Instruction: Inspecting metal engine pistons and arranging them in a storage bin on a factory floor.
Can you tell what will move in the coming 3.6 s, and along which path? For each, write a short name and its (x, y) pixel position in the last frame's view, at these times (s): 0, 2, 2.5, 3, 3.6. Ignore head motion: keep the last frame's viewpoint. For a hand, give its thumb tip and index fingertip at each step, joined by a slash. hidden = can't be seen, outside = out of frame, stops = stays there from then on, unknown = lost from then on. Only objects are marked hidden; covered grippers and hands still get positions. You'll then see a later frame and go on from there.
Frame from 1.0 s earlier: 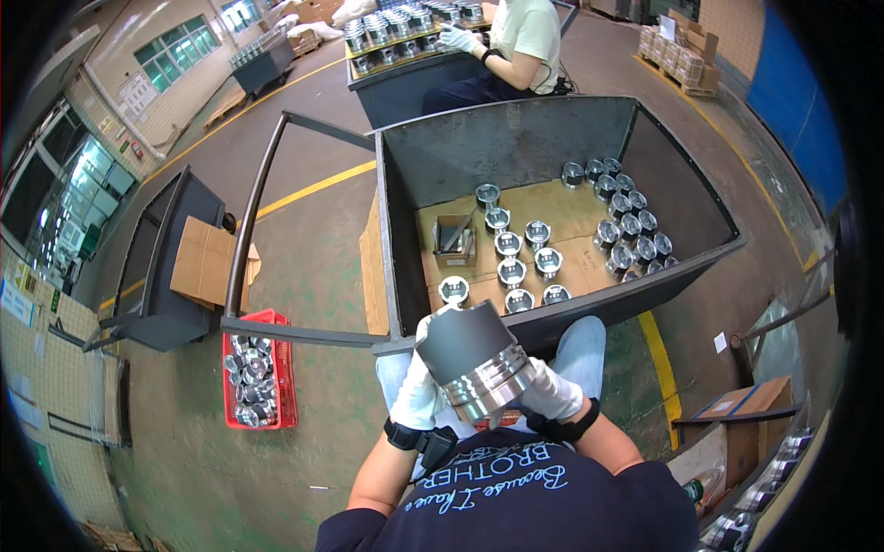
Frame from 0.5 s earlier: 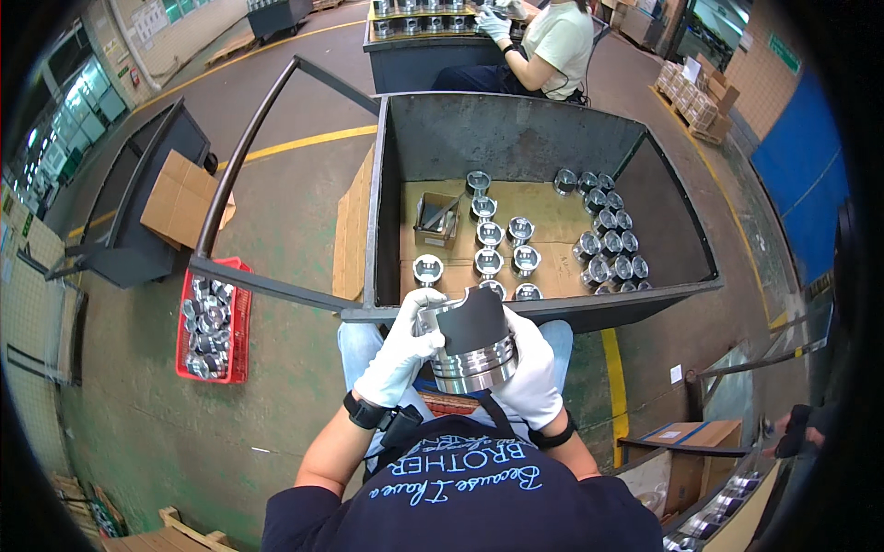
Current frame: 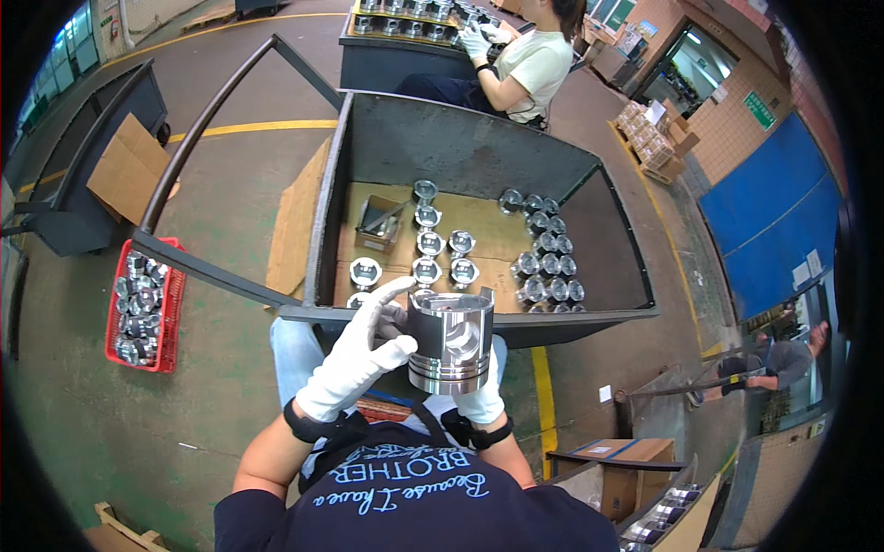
metal engine piston with dark skirt: (450, 342) (429, 358) (523, 361) (542, 260) (485, 323)
left hand: (414, 346)/(406, 284) (441, 415)/(425, 316) (477, 401)/(484, 332) (383, 346)/(378, 317) (375, 348)/(371, 327)
right hand: (473, 338)/(458, 320) (470, 379)/(470, 350) (548, 344)/(543, 344) (537, 250)/(548, 257) (487, 325)/(485, 324)

